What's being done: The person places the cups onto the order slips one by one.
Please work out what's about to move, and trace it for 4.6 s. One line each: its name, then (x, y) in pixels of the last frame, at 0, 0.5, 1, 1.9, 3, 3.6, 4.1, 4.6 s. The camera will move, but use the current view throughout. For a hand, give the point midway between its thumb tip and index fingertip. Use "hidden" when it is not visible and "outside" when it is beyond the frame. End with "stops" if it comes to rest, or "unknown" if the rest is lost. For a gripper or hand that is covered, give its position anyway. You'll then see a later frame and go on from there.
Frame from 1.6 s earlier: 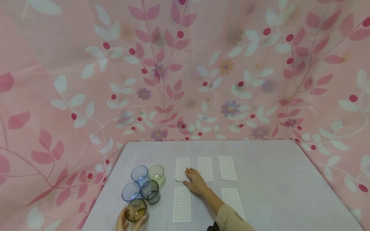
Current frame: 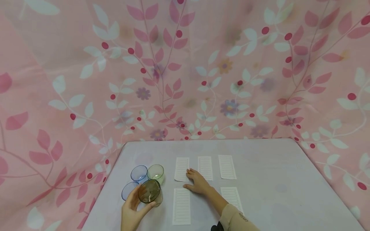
amber glass cup: (150, 192) (166, 171) (172, 161) (175, 154) (182, 157) stops
left hand: (146, 194) (162, 172) (168, 160) (172, 153) (179, 156) (179, 157) stops

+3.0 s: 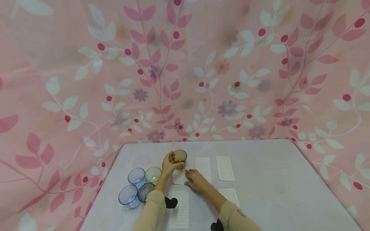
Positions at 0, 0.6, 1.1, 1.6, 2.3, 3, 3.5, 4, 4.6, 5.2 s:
left hand: (176, 158) (177, 159) (177, 160) (176, 161) (176, 160) (167, 160) (136, 176) (116, 197) (124, 204) (124, 199)
right hand: (184, 179) (184, 178) (183, 178) (184, 178) (184, 178) (184, 177) (201, 174) (203, 178) stops

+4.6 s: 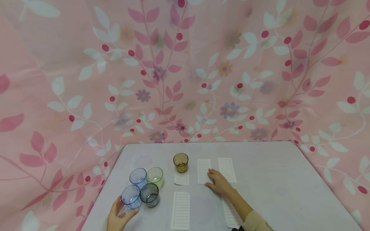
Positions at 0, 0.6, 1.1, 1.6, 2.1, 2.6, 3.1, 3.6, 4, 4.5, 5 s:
blue glass cup: (131, 196) (131, 196) (129, 197) (127, 189) (148, 171) (175, 157) (193, 152) (202, 154) (204, 157) stops
left hand: (125, 204) (125, 199) (125, 199) (123, 190) (144, 173) (172, 159) (190, 154) (199, 154) (202, 157) stops

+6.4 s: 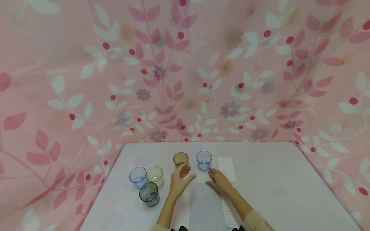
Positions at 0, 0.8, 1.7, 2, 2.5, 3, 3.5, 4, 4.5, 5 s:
left hand: (191, 170) (126, 194) (119, 208) (122, 208) (129, 206) (136, 203) (142, 200) (145, 198) (146, 197) (143, 192)
right hand: (206, 179) (228, 173) (230, 178) stops

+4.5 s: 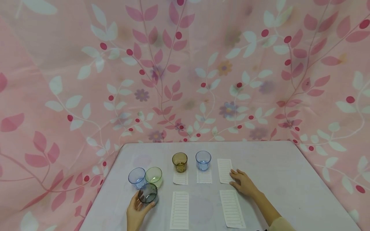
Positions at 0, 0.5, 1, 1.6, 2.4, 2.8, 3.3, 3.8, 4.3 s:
dark gray glass cup: (148, 194) (144, 189) (164, 174) (196, 158) (226, 153) (232, 156) (229, 158) stops
left hand: (145, 198) (142, 193) (161, 177) (193, 160) (224, 154) (230, 157) (227, 159) (226, 161) (224, 161)

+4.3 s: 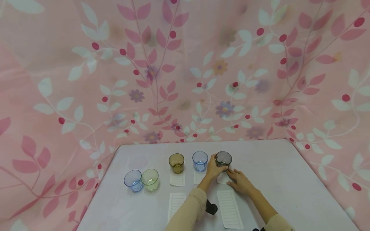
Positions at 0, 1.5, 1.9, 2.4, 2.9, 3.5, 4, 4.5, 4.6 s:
left hand: (221, 161) (197, 180) (157, 191) (120, 209) (113, 209) (125, 193) (129, 187) (127, 185) (127, 185)
right hand: (227, 178) (228, 178) (227, 180) (204, 194) (183, 209) (176, 214) (177, 217) (181, 220) (181, 220)

